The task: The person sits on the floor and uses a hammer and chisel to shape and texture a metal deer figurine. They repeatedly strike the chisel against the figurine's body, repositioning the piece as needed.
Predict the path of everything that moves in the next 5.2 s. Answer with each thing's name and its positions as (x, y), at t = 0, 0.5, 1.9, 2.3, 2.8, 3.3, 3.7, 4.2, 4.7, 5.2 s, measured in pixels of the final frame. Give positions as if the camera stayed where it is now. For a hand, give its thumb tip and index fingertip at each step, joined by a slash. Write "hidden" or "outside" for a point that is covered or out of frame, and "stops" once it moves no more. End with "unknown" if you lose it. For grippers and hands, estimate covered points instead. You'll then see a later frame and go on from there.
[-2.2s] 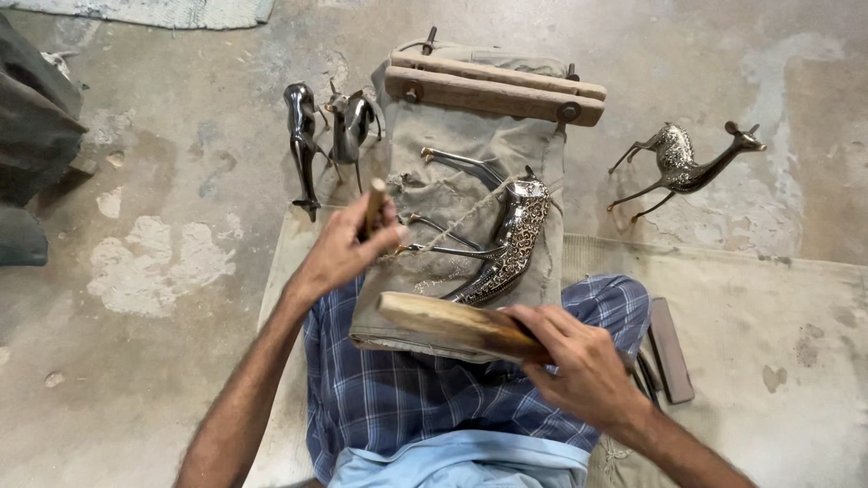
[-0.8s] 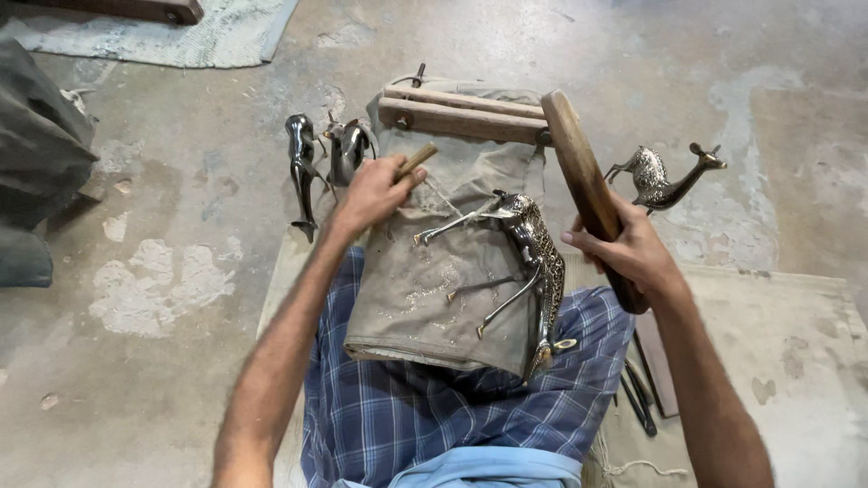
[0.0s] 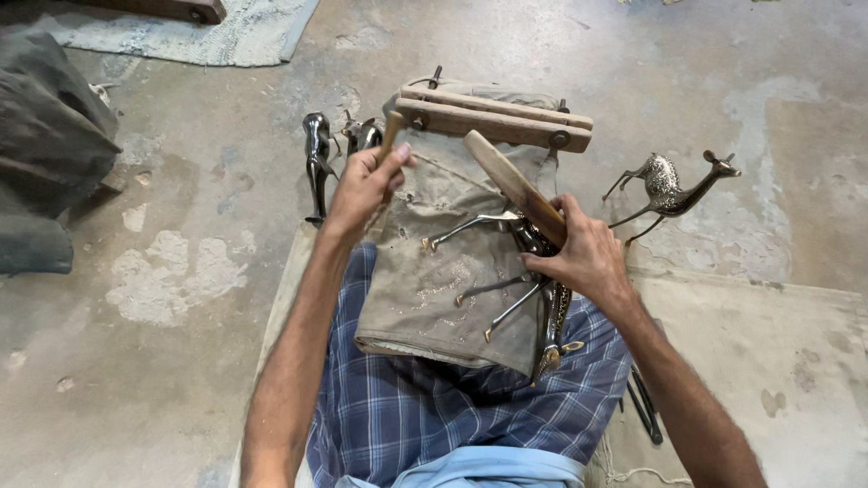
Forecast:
long wooden mallet stick: (536, 210) (630, 160) (630, 237) (620, 220) (619, 182) (636, 163) (629, 153) (635, 175) (634, 169) (631, 193)
small chisel: (388, 141) (426, 339) (465, 175) (489, 188) (492, 189) (491, 190) (491, 187) (499, 187) (502, 191) (506, 194)
spotted metal grazing deer figurine: (547, 262) (633, 225) (507, 158) (509, 150) (505, 143) (508, 139) (512, 143) (521, 142) stops
thin frayed rope: (452, 172) (483, 307) (416, 284) stops
left hand: (400, 153)/(409, 176) (425, 360)/(445, 343) (478, 197)/(464, 166) (497, 219)/(484, 170) (497, 220)/(489, 179) (497, 220)/(489, 180) (495, 217)/(487, 178) (500, 218)/(495, 179) (503, 222)/(499, 182) (503, 226)/(505, 184)
right hand: (524, 259)/(553, 203) (612, 207)/(654, 150) (618, 269)/(635, 240) (624, 261)/(630, 219) (611, 213)/(613, 164) (639, 188)/(615, 141) (628, 188)/(618, 127) (630, 202)/(604, 157) (631, 198)/(623, 139) (633, 223)/(616, 170)

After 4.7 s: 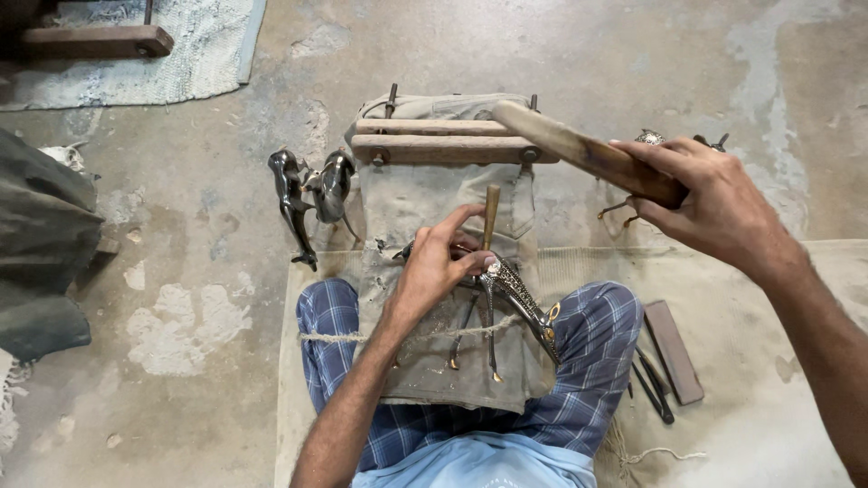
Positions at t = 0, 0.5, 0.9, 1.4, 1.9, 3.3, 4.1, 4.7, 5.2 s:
long wooden mallet stick: (637, 176) (638, 198) (635, 188) (638, 190) (646, 209) (645, 206) (657, 231) (651, 213) (653, 223)
small chisel: (490, 221) (494, 224) (495, 226) (499, 229) (501, 232) (502, 236) (502, 238) (507, 244) (509, 244)
left hand: (494, 257)/(486, 210) (495, 262)/(492, 211) (495, 263)/(493, 214) (499, 266)/(496, 217) (500, 269)/(496, 219) (501, 273)/(500, 222) (502, 276)/(499, 224) (502, 280)/(503, 228) (506, 284)/(507, 231)
right hand: (637, 208)/(621, 143) (644, 231)/(617, 174) (635, 231)/(620, 164) (643, 238)/(630, 168) (650, 245)/(629, 180) (650, 249)/(637, 179) (671, 262)/(630, 211) (657, 258)/(645, 187) (667, 268)/(641, 201)

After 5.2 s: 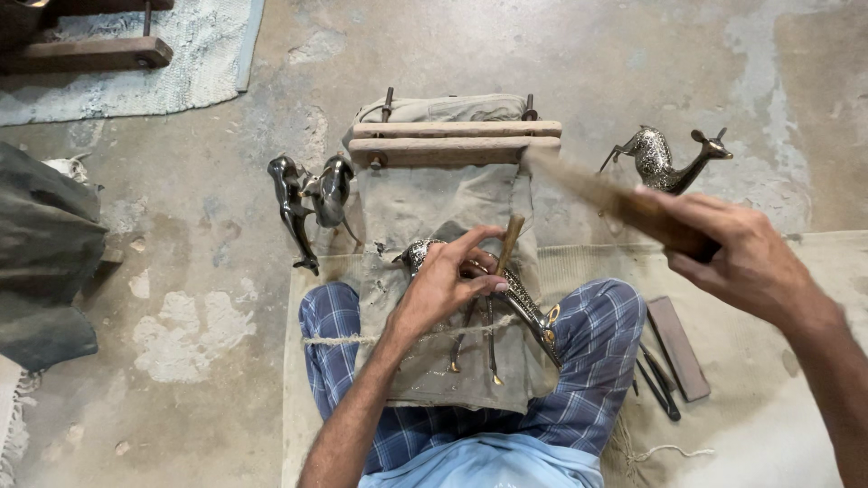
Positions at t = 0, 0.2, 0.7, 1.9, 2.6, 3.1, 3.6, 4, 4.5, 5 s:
long wooden mallet stick: (654, 220) (656, 219) (654, 228) (649, 167) (658, 178) (661, 187) (661, 198) (644, 196) (662, 215) (654, 225)
small chisel: (509, 245) (509, 246) (476, 219) (478, 223) (482, 225) (482, 231) (485, 232) (486, 230) stops
left hand: (507, 285)/(507, 232) (508, 286)/(506, 233) (484, 252)/(474, 204) (487, 255)/(475, 212) (489, 256)/(478, 210) (487, 257)/(482, 214) (484, 260)/(485, 214) stops
right hand: (669, 264)/(641, 198) (669, 265)/(652, 193) (654, 265)/(662, 204) (643, 191)/(595, 150) (666, 201)/(623, 153) (665, 219)/(624, 163) (667, 224)/(633, 172) (669, 234)/(643, 168) (661, 235)/(630, 193) (666, 248)/(632, 203)

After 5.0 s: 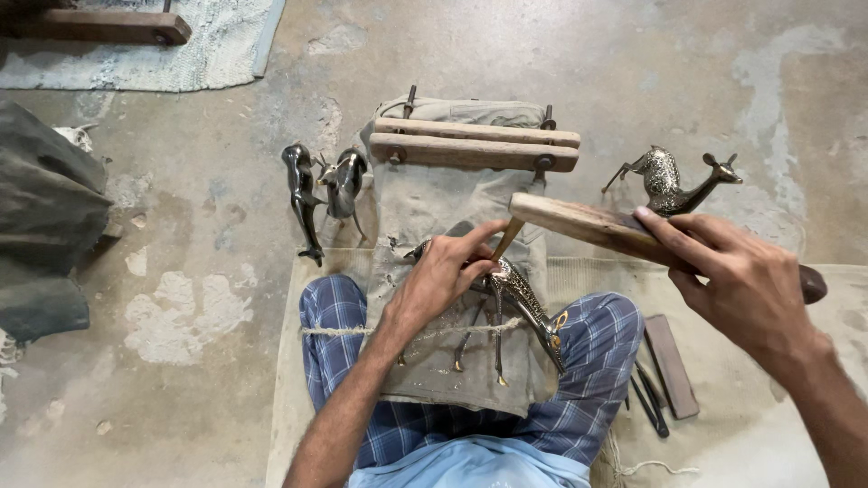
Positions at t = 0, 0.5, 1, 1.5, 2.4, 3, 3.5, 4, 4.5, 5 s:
long wooden mallet stick: (665, 245) (660, 248) (656, 247) (656, 251) (658, 232) (652, 242) (651, 244) (652, 242) stops
right hand: (673, 270)/(646, 222) (669, 273)/(646, 225) (668, 270)/(646, 225) (664, 272)/(647, 230) (661, 272)/(668, 210) (670, 265)/(647, 223) (668, 265)/(643, 223) (668, 260)/(644, 223) (670, 258)/(644, 221) (666, 253)/(641, 218)

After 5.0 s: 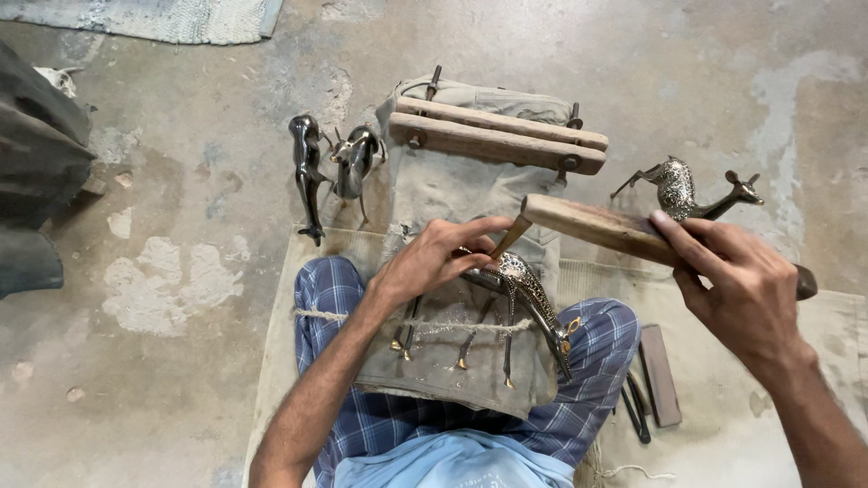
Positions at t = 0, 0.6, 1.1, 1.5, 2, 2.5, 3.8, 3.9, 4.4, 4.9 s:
long wooden mallet stick: (665, 244) (674, 231) (671, 229) (669, 239) (666, 238) (668, 239) (662, 238) (662, 229) (656, 232) (652, 230)
right hand: (678, 261)/(661, 224) (676, 264)/(687, 202) (673, 260)/(683, 202) (676, 256)/(655, 220) (677, 259)/(658, 224) (675, 260)/(655, 225) (667, 250)/(652, 216) (667, 261)/(675, 206) (664, 263)/(669, 210) (662, 256)/(661, 207)

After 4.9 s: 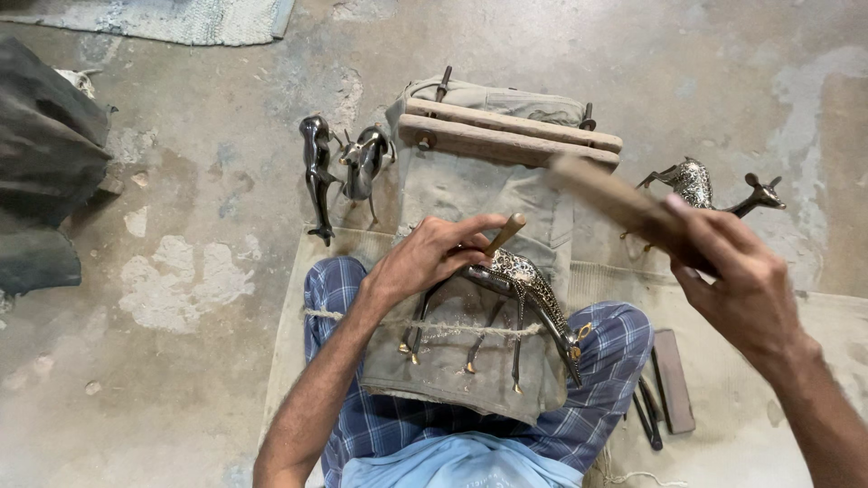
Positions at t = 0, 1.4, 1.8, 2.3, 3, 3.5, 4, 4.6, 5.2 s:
long wooden mallet stick: (665, 230) (658, 224) (647, 240) (646, 243) (634, 228) (635, 217) (635, 193) (636, 170) (605, 141)
small chisel: (505, 236) (506, 227) (504, 226) (504, 226) (502, 224) (498, 220) (488, 220) (469, 210) (463, 210)
left hand: (485, 260)/(507, 216) (486, 255)/(504, 208) (486, 254)/(504, 205) (487, 255)/(503, 205) (486, 255)/(501, 203) (482, 251)/(495, 202) (475, 251)/(486, 202) (474, 252)/(464, 200) (470, 249)/(460, 200)
right hand: (676, 257)/(674, 207) (660, 257)/(673, 200) (656, 267)/(646, 219) (656, 267)/(645, 220) (645, 261)/(631, 215) (643, 255)/(636, 205) (645, 239)/(648, 174) (646, 196)/(604, 154) (637, 176)/(611, 124)

